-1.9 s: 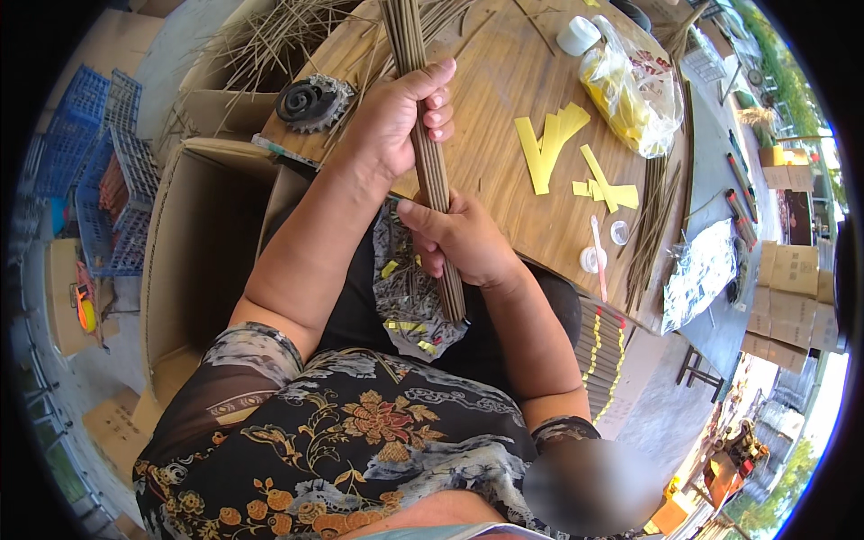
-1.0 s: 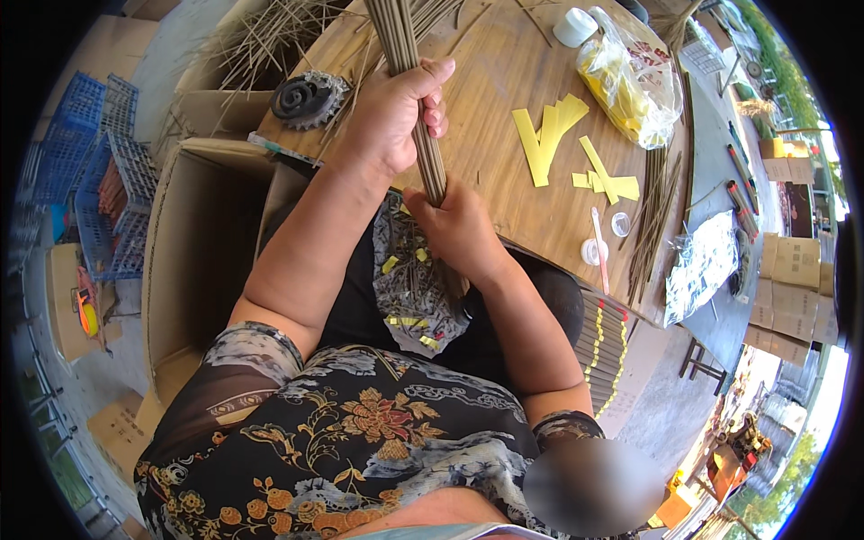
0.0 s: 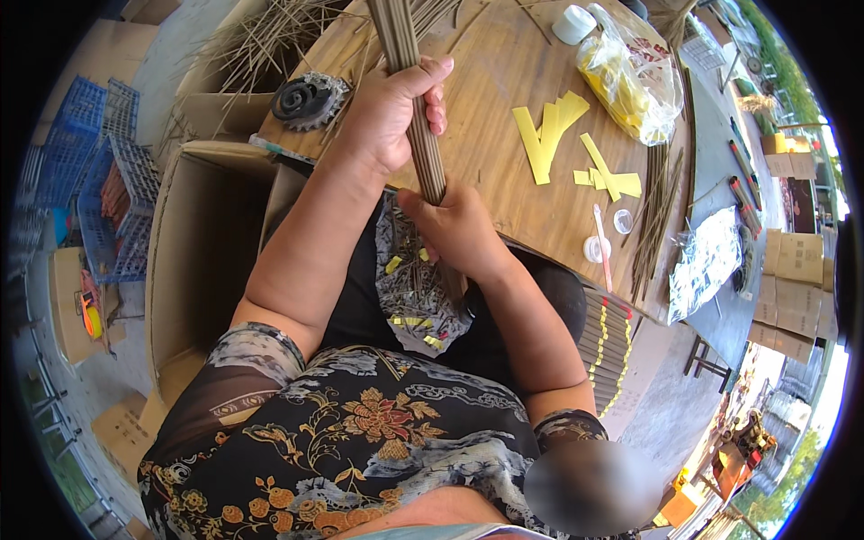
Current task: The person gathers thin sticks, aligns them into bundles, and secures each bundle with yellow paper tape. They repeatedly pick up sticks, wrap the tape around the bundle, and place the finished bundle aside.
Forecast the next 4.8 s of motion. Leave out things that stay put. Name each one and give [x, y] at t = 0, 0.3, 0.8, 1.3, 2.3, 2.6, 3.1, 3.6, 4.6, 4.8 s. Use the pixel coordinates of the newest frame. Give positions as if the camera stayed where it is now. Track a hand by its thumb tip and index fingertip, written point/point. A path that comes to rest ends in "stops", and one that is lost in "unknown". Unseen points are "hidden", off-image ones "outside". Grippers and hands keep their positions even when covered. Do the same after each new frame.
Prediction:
bundle of thin brown sticks: [424, 146] [424, 149] [421, 145] [426, 140] [413, 142] [415, 138] [414, 136] [355, 115] [384, 121] [383, 123]
few loose brown sticks: hidden hidden hidden hidden hidden hidden [456, 210] [441, 220] [443, 87] [443, 87]
left hand: [442, 59]/[434, 73] [439, 52]/[432, 71] [438, 56]/[431, 75] [452, 65]/[442, 80] [418, 54]/[412, 93] [427, 56]/[420, 91] [425, 55]/[421, 89] [308, 20]/[309, 55] [377, 31]/[373, 64] [370, 31]/[368, 62]
right hand: [401, 197]/[420, 212] [401, 204]/[418, 223] [401, 198]/[421, 208] [411, 194]/[434, 202] [423, 190]/[449, 182] [430, 188]/[458, 184] [431, 189]/[447, 185] [462, 234]/[477, 229] [376, 178]/[401, 186] [386, 178]/[410, 180]

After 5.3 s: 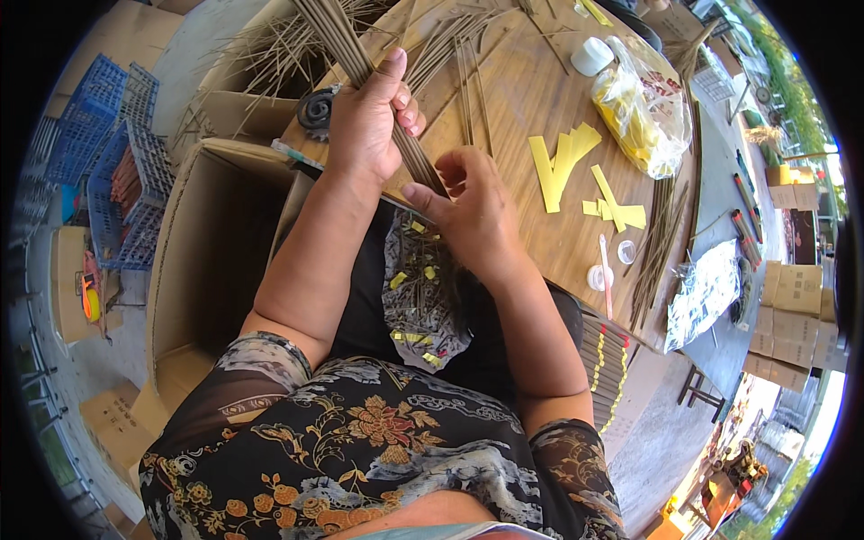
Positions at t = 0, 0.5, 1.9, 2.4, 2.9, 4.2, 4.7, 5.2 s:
bundle of thin brown sticks: [402, 138] [398, 132] [445, 59] [503, 88] [493, 80] [486, 176] hidden [631, 467]
left hand: [401, 51]/[396, 83] [380, 43]/[380, 73] [510, 73]/[485, 91] [571, 112]/[547, 116] outside/[562, 27] [581, 115]/[532, 150] unknown
right hand: [416, 188]/[442, 183] [431, 202]/[449, 204] [433, 167]/[452, 120] [467, 146]/[475, 130] [448, 143]/[459, 140] [427, 242]/[435, 231] [473, 326]/[485, 309] outside/[617, 524]

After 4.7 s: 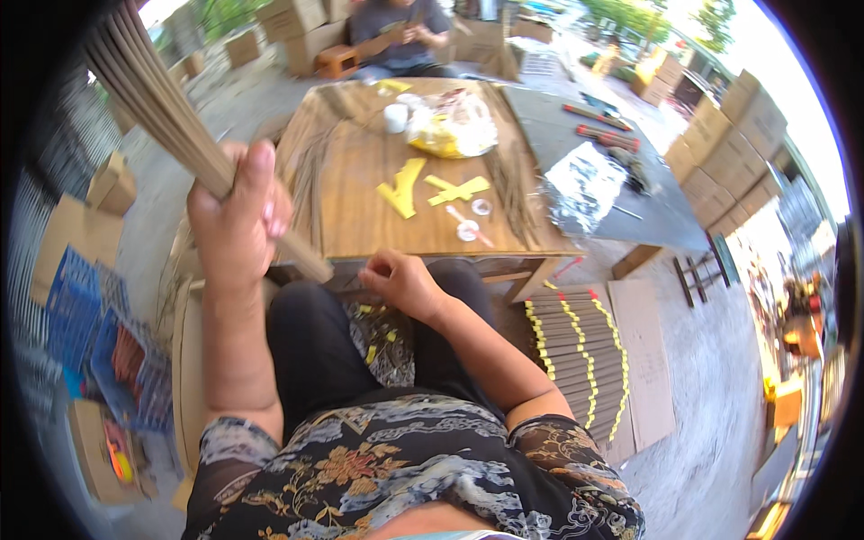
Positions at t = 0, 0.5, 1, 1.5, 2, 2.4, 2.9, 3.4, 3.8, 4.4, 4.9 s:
bundle of thin brown sticks: [216, 173] [434, 226] [426, 245] [423, 236] [424, 244] [424, 245] [383, 287] [379, 265] [333, 251] [307, 237] [315, 242]
yellow paper strip: [394, 200] [394, 200] [394, 200] [394, 200] [394, 200] [394, 200] [394, 200] [394, 200] [394, 200] [377, 216] [385, 213]
yellow paper strip: hidden hidden hidden hidden hidden hidden hidden hidden hidden [371, 233] [389, 228]
left hand: [280, 147]/[277, 184] [419, 300]/[419, 283] [435, 305]/[425, 300] [421, 279]/[412, 265] [420, 290]/[415, 279] [411, 291]/[404, 274] [364, 280]/[385, 313] [362, 292]/[370, 304] [318, 269]/[333, 289] [293, 249]/[312, 274] [297, 252]/[317, 277]
right hand: [361, 272]/[371, 268] [399, 204]/[402, 222] [410, 191]/[415, 235] [403, 188]/[412, 220] [411, 192]/[421, 230] [423, 194]/[426, 227] [389, 204]/[398, 244] [375, 209]/[384, 246] [418, 127]/[401, 133] [384, 264]/[383, 242] [402, 228]/[403, 230]

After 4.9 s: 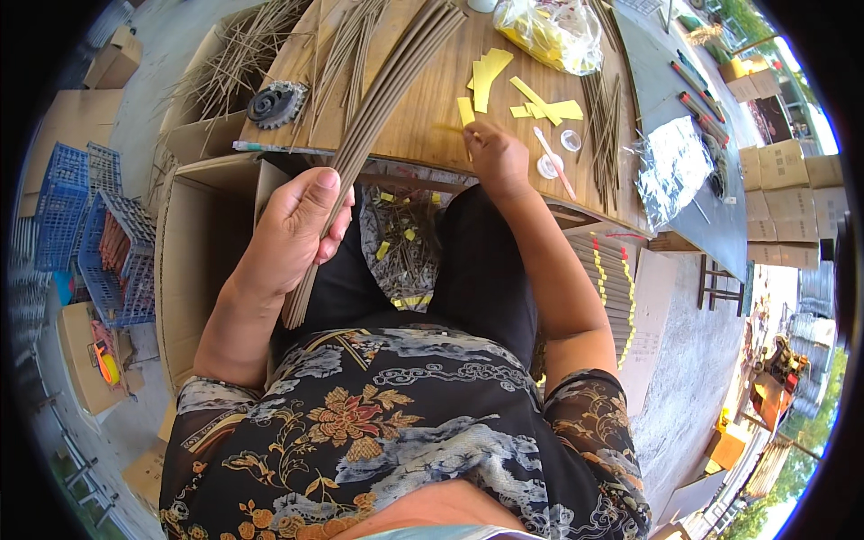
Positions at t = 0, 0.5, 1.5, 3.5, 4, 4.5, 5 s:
bundle of thin brown sticks: [355, 151] [367, 157] [373, 149] [391, 231] [394, 238] stops
yellow paper strip: [466, 115] [466, 115] [466, 115] [388, 315] [386, 322] [396, 320] [398, 322]
yellow paper strip: [452, 130] [470, 86] [467, 91] [439, 123] stops
left hand: [325, 168]/[349, 203] [340, 179]/[361, 213] [347, 173]/[363, 207] [366, 248]/[381, 273] [356, 255]/[390, 283] [371, 257]/[396, 290] [363, 252]/[388, 291]
right hand: [469, 134]/[470, 136] [484, 101]/[492, 106] [471, 100]/[482, 100] [373, 278]/[387, 295] [372, 283]/[389, 298] [380, 278]/[396, 296] [380, 283]/[398, 299]

